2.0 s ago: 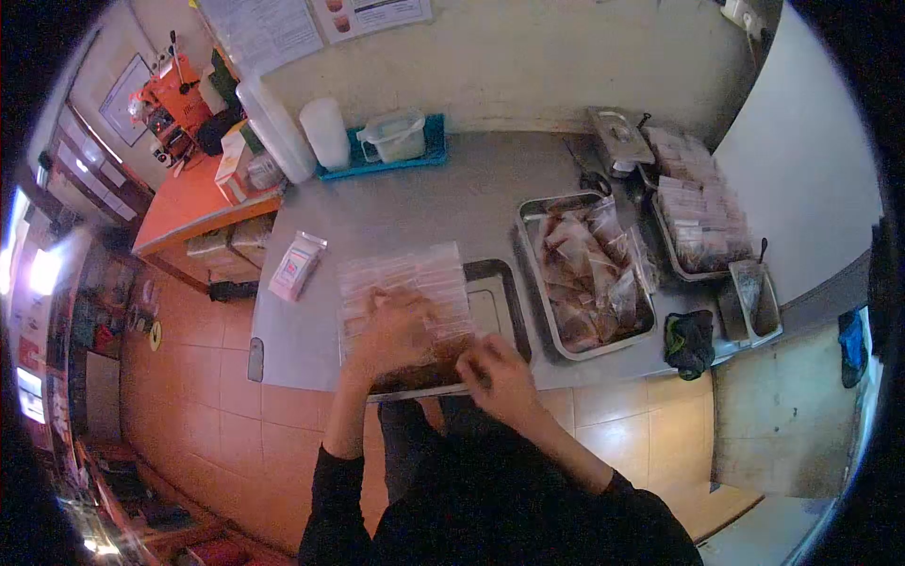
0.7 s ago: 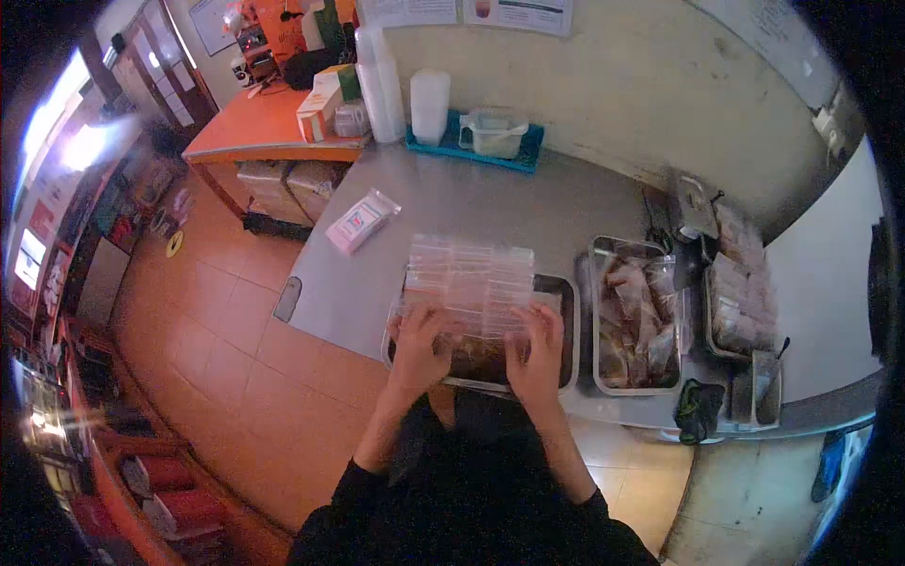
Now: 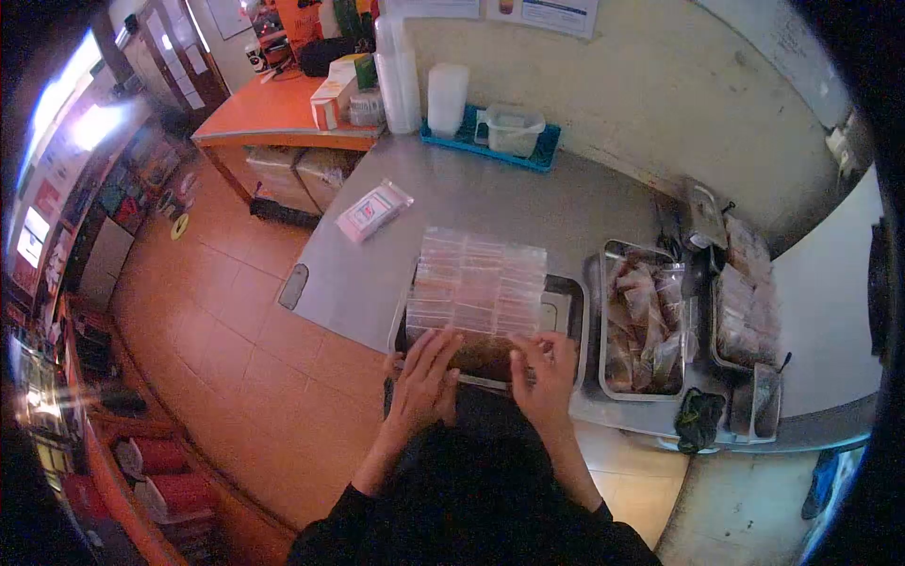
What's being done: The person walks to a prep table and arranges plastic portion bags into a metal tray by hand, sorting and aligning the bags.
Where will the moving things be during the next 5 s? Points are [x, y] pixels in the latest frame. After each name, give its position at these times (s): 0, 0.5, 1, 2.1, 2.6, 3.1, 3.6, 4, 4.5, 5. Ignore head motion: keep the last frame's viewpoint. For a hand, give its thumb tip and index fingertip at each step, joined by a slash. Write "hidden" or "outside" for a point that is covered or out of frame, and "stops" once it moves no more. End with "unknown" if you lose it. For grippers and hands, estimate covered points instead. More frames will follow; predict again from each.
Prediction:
shallow metal tray with rows of bags: [492, 330] [493, 330] [489, 329] [494, 326] [493, 326] [493, 325] [496, 325] [478, 327] stops
left hand: [455, 371]/[455, 340] [409, 341]/[397, 323] [407, 343]/[403, 332] [400, 336]/[399, 329] [440, 357]/[433, 350] [447, 353]/[441, 346] [406, 345]/[387, 325] [384, 350]/[377, 330] [335, 320]/[336, 308] [513, 240]/[507, 235]
right hand: [517, 358]/[515, 337] [554, 347]/[563, 324] [550, 349]/[558, 330] [555, 357]/[556, 335] [532, 362]/[538, 358] [523, 368]/[534, 363] [574, 360]/[587, 345] [570, 363]/[573, 346] [634, 279]/[636, 262] [654, 284]/[653, 279]

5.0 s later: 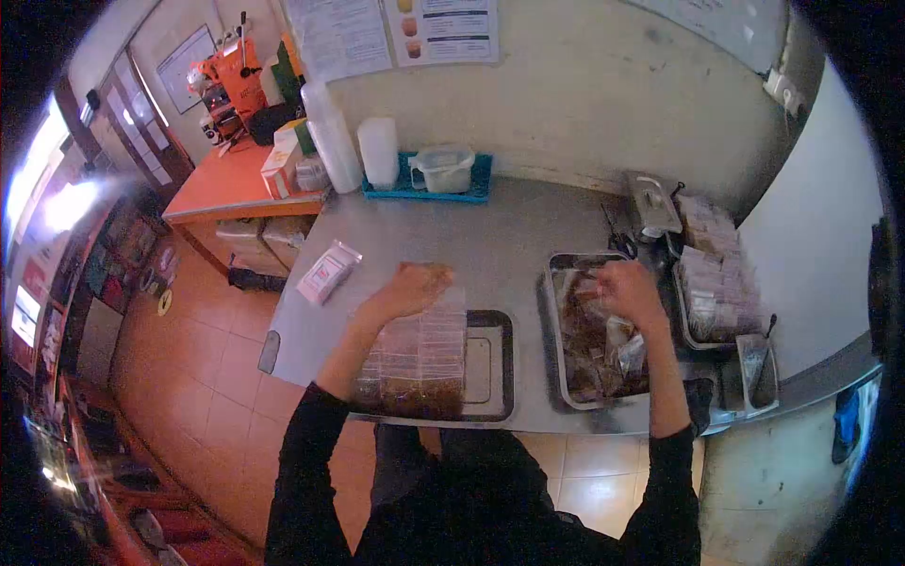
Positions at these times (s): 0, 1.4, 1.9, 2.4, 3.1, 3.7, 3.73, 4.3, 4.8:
clear portion bag of brown filling: [584, 296] [485, 315] [486, 316] [485, 318] hidden hidden hidden hidden hidden
clear portion bag of brown filling: hidden hidden hidden [618, 296] [488, 321] stops
clear portion bag of brown filling: hidden hidden hidden hidden hidden hidden hidden [584, 282] [559, 298]
left hand: [451, 279]/[448, 274] [467, 291]/[464, 281] [468, 301]/[466, 292] [484, 302]/[479, 294] [482, 285]/[480, 281] [478, 307]/[475, 293] [478, 307]/[475, 292] [462, 287]/[472, 275] [466, 283]/[473, 283]
right hand: [603, 289]/[601, 284] [492, 294]/[491, 288] [511, 292]/[512, 281] [627, 280]/[629, 278] [495, 319]/[497, 309] [489, 306]/[491, 290] [490, 304]/[492, 289] [584, 254]/[585, 240] [566, 289]/[566, 282]

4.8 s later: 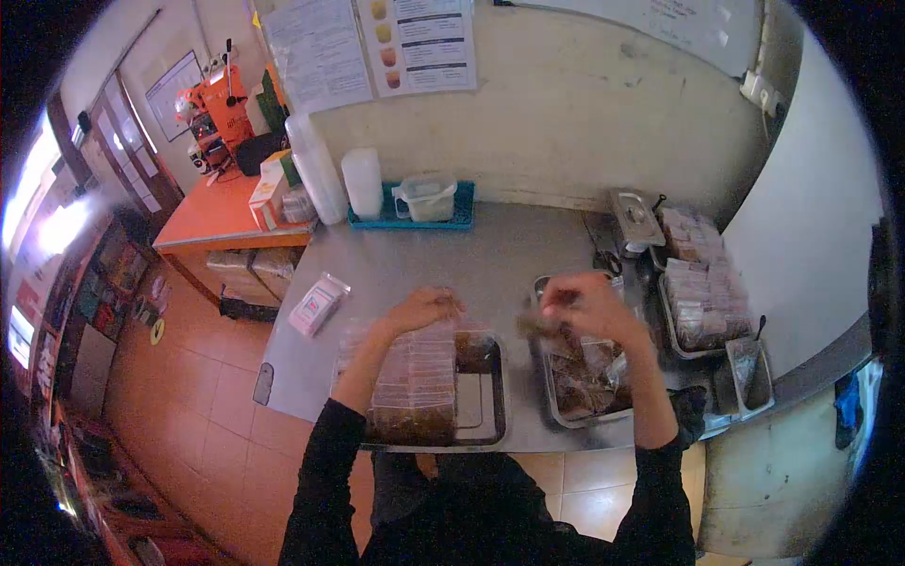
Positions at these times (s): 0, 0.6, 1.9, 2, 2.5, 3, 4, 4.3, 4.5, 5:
clear portion bag of brown filling: [543, 323] [473, 352] [474, 354] [476, 353] [474, 353] [475, 357] hidden hidden hidden hidden
clear portion bag of brown filling: hidden hidden hidden hidden [610, 307] [511, 357] [475, 360] stops
left hand: [453, 312]/[460, 310] [448, 314]/[455, 313] [471, 342]/[472, 316] [472, 344]/[475, 313] [467, 344]/[465, 324] [462, 338]/[463, 329] [467, 339]/[467, 322] [461, 346]/[459, 330] [459, 343]/[455, 334] [458, 337]/[456, 333]
right hand: [550, 313]/[549, 306] [477, 338]/[481, 330] [585, 277]/[596, 263] [603, 282]/[613, 267] [607, 282]/[614, 281] [529, 335]/[536, 328] [479, 352]/[476, 331] [480, 353]/[478, 330] [545, 320]/[553, 297] [601, 305]/[603, 304]

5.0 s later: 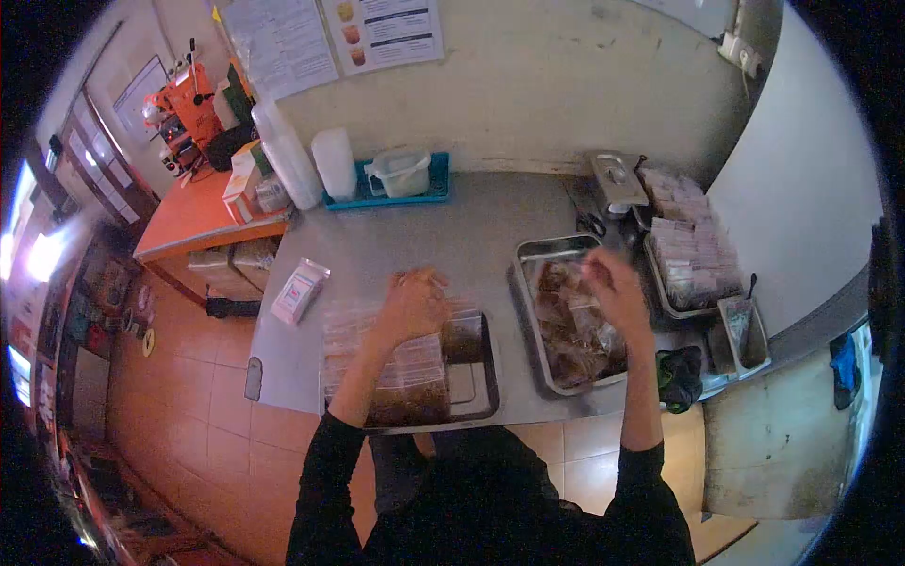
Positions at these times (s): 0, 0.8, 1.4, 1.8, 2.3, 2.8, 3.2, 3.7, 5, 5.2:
clear portion bag of brown filling: [585, 297] [465, 341] [463, 340] [463, 340] [463, 340] hidden hidden hidden hidden hidden
clear portion bag of brown filling: hidden hidden [553, 288] [551, 284] [466, 379] [467, 360] [469, 356] stops
clear portion bag of brown filling: hidden hidden hidden hidden hidden hidden hidden hidden [576, 322] [508, 364]
left hand: [442, 310]/[440, 306] [449, 328]/[452, 312] [443, 328]/[450, 309] [455, 334]/[454, 316] [449, 328]/[450, 320] [458, 338]/[458, 323] [447, 339]/[451, 321] [449, 340]/[450, 327] [448, 336]/[447, 326] [444, 333]/[447, 319]
right hand: [587, 266]/[589, 265] [458, 327]/[459, 312] [544, 268]/[557, 260] [555, 268]/[557, 263] [471, 364]/[473, 356] [477, 341]/[482, 335] [477, 334]/[481, 321] [477, 320]/[483, 309] [579, 318]/[580, 312] [514, 351]/[513, 344]

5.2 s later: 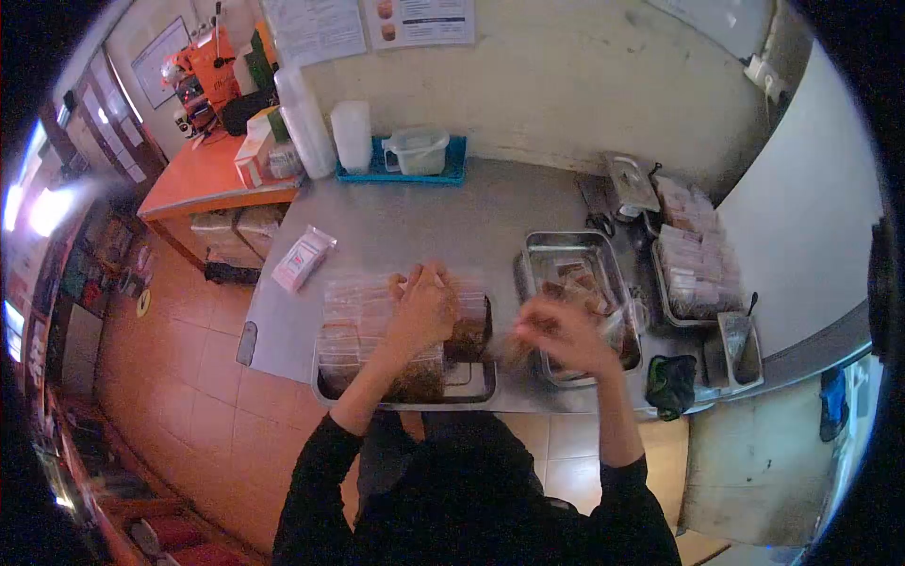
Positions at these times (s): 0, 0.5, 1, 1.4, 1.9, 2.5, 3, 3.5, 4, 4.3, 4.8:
clear portion bag of brown filling: [511, 348] [465, 346] [467, 343] [467, 343] [467, 343] hidden hidden hidden hidden hidden hidden
clear portion bag of brown filling: hidden hidden hidden [606, 331] [502, 368] [461, 352] [465, 349] [466, 346] [466, 346] [466, 346] hidden
clear portion bag of brown filling: hidden hidden hidden hidden hidden hidden hidden hidden [611, 345] [615, 350] [478, 365]
left hand: [447, 313]/[451, 299] [452, 314]/[451, 297] [453, 328]/[448, 325] [457, 327]/[454, 320] [454, 322]/[448, 316] [453, 325]/[453, 317] [452, 324]/[453, 322] [452, 327]/[450, 325] [451, 330]/[449, 323] [451, 326]/[449, 320] [452, 322]/[449, 308]
right hand: [518, 335]/[518, 328] [470, 328]/[469, 314] [502, 311]/[506, 296] [616, 324]/[613, 318] [513, 350]/[514, 345] [475, 330]/[473, 318] [461, 370]/[456, 352] [534, 346]/[534, 334] [626, 346]/[629, 323] [632, 345]/[639, 338] [493, 346]/[490, 338]

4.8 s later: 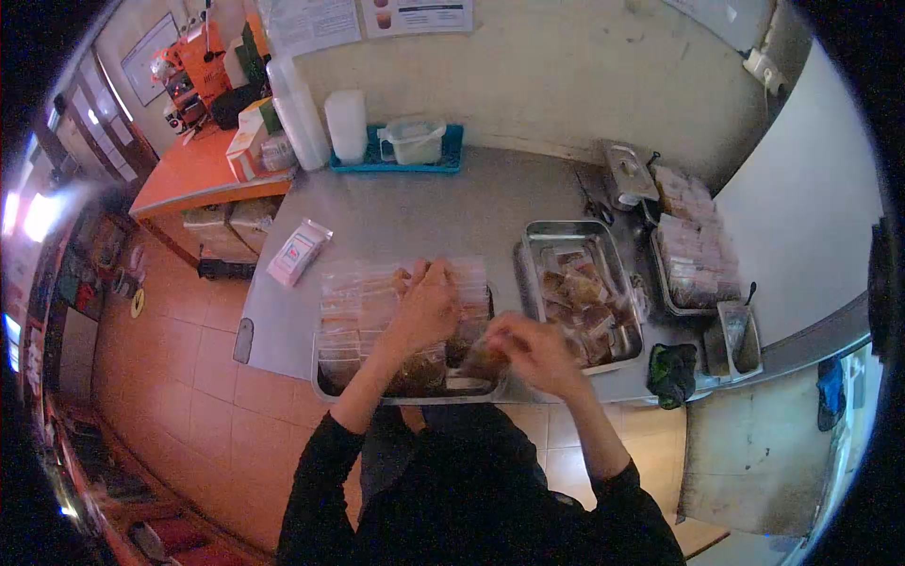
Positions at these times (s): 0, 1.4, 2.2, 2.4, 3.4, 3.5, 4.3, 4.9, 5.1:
clear portion bag of brown filling: hidden [618, 328] [461, 357] [463, 356] [469, 354] [469, 354] hidden hidden hidden
clear portion bag of brown filling: hidden hidden hidden hidden [591, 337] [591, 337] [484, 353] [468, 363] [468, 364]
left hand: [454, 313]/[450, 299] [455, 325]/[451, 317] [449, 319]/[451, 310] [456, 327]/[453, 316] [457, 334]/[457, 324] [455, 336]/[454, 324] [448, 338]/[454, 322] [446, 335]/[457, 313] [447, 346]/[460, 325]
right hand: [498, 337]/[495, 329] [642, 305]/[653, 307] [466, 349]/[468, 340] [474, 338]/[477, 324] [597, 323]/[614, 329] [598, 325]/[612, 328] [503, 332]/[505, 325] [468, 350]/[459, 325] [467, 348]/[460, 324]

